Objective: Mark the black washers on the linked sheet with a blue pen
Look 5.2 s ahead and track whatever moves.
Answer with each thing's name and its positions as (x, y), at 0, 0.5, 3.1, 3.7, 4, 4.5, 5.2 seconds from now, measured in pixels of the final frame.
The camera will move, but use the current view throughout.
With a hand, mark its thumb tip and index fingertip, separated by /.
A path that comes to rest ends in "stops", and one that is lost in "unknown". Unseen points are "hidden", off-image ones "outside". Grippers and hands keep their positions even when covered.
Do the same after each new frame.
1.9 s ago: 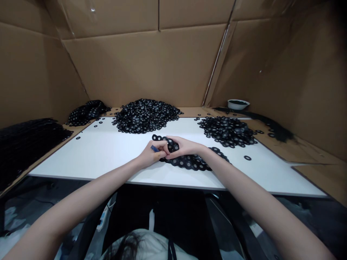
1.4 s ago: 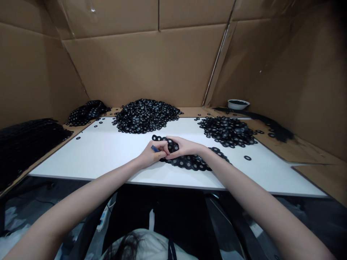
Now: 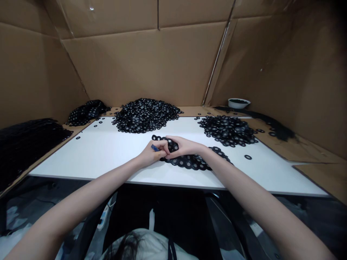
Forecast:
blue pen: (155, 148) (155, 148) (149, 144) (151, 147) (151, 147) (144, 141) (146, 142)
left hand: (166, 154)/(168, 156) (166, 154)/(167, 156) (165, 150)/(164, 151) (165, 149)/(166, 150) (166, 149)/(166, 150) (158, 140)/(158, 141) (160, 142)/(160, 143)
right hand: (168, 158)/(161, 142) (167, 158)/(162, 143) (170, 161)/(161, 140) (168, 159)/(161, 141) (168, 159)/(162, 143) (166, 155)/(164, 147) (165, 146)/(165, 147)

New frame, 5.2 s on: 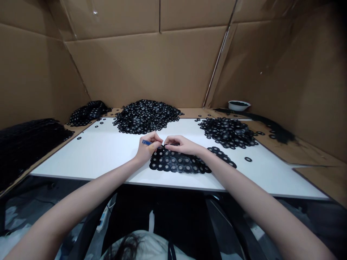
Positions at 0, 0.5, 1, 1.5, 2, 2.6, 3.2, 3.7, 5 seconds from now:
blue pen: (147, 143) (151, 145) (154, 149) stops
left hand: (160, 143)/(160, 144) (161, 145)/(163, 147) (164, 147)/(166, 151) (164, 148)/(167, 153) (164, 150)/(167, 153) (164, 149)/(167, 153) (164, 150)/(168, 154) (164, 149)/(168, 152) (164, 148)/(166, 151)
right hand: (166, 147)/(165, 149) (166, 150)/(168, 150) (167, 151)/(169, 150) (167, 151)/(169, 150) (168, 151)/(170, 151) (168, 151)/(169, 151) (168, 152)/(170, 151) (168, 154)/(169, 151) (167, 156)/(170, 150)

